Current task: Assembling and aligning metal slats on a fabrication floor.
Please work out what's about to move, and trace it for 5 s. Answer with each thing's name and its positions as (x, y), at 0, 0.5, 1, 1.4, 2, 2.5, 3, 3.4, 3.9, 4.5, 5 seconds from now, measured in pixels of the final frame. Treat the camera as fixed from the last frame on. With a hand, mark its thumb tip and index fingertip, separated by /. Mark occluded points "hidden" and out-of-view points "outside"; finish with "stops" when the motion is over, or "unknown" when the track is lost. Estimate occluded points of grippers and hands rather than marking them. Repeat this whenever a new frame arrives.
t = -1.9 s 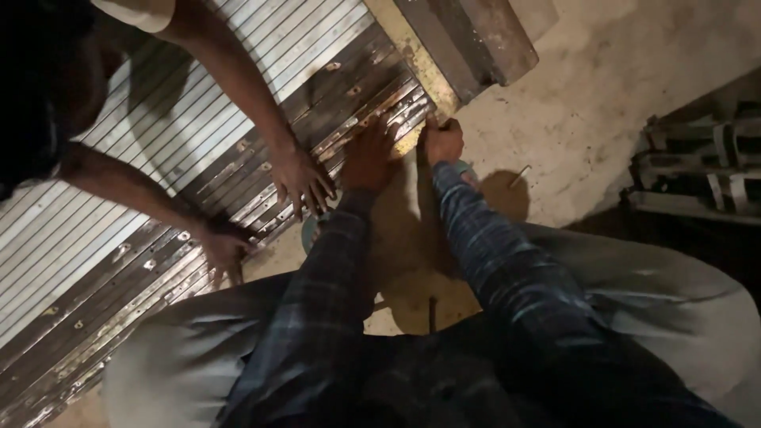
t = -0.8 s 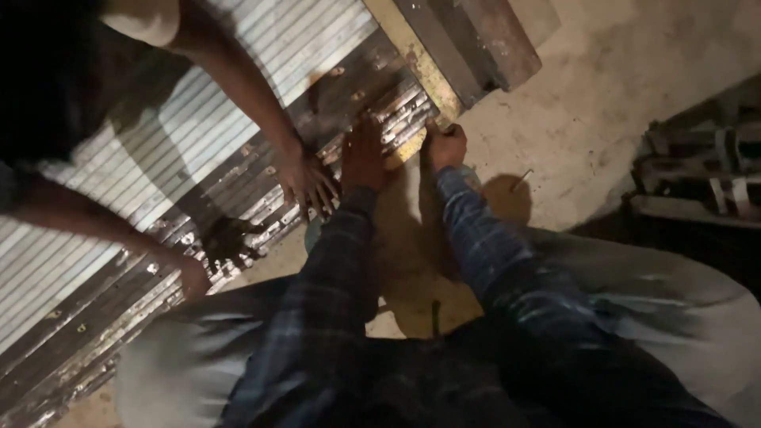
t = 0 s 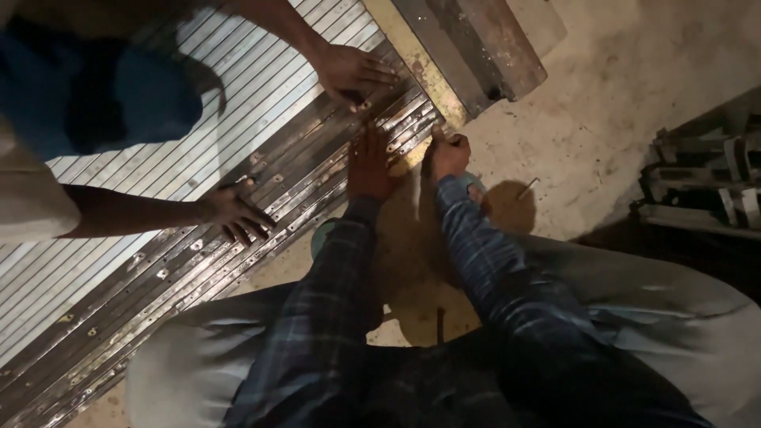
left hand: (407, 174)/(385, 127) (403, 179)/(385, 124) (403, 179)/(381, 125) (404, 179)/(381, 126) (401, 177)/(399, 128) (394, 170)/(399, 122) (395, 166)/(401, 122) (391, 154)/(403, 120) (394, 164)/(404, 126) stops
right hand: (434, 125)/(447, 141) (434, 124)/(448, 137) (433, 128)/(447, 141) (434, 127)/(449, 139) (429, 121)/(446, 136) (432, 114)/(450, 134) (426, 112)/(445, 134) stops

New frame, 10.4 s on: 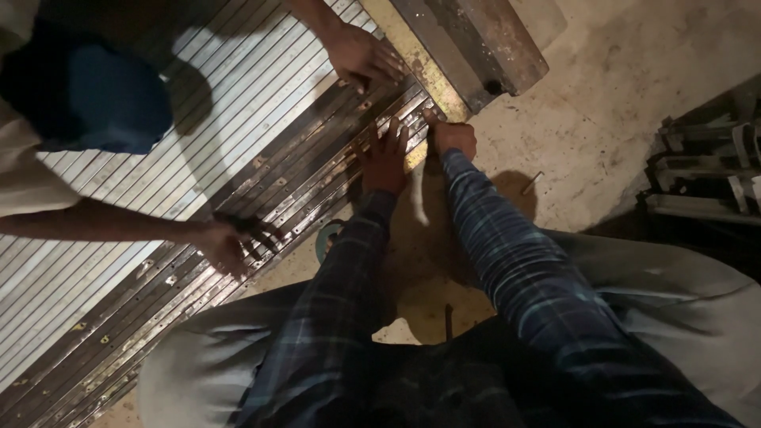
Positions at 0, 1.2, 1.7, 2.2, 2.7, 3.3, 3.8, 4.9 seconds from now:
yellow metal L-shaped square: (423, 67) (424, 67) (423, 67) (424, 67) (423, 66) (422, 68) (425, 66) (392, 60)
right hand: (425, 111)/(449, 134) (425, 112)/(448, 134) (425, 111)/(449, 134) (425, 112)/(447, 134) (425, 111)/(449, 134) (425, 112)/(447, 134) (432, 112)/(446, 136) (441, 123)/(443, 128)

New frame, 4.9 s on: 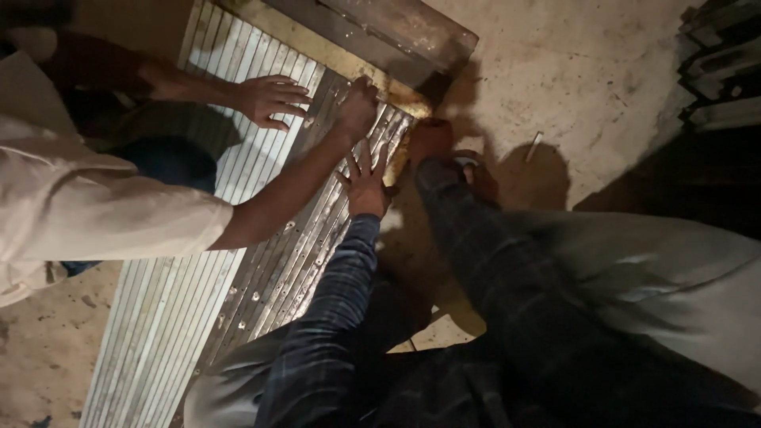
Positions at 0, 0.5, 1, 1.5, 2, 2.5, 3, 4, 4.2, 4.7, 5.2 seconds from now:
yellow metal L-shaped square: (357, 70) (352, 60) (355, 60) (367, 65) (368, 64) (366, 68) (373, 62) (374, 64) (371, 66) (379, 63) (379, 64)
right hand: (424, 117)/(429, 120) (426, 116)/(430, 120) (429, 113)/(432, 115) (434, 111)/(438, 110) (432, 111)/(429, 110) (446, 102)/(442, 102) (455, 102)/(453, 103) (425, 117)/(433, 112) (439, 115)/(442, 115) (434, 115)/(440, 118) (424, 113)/(440, 120)

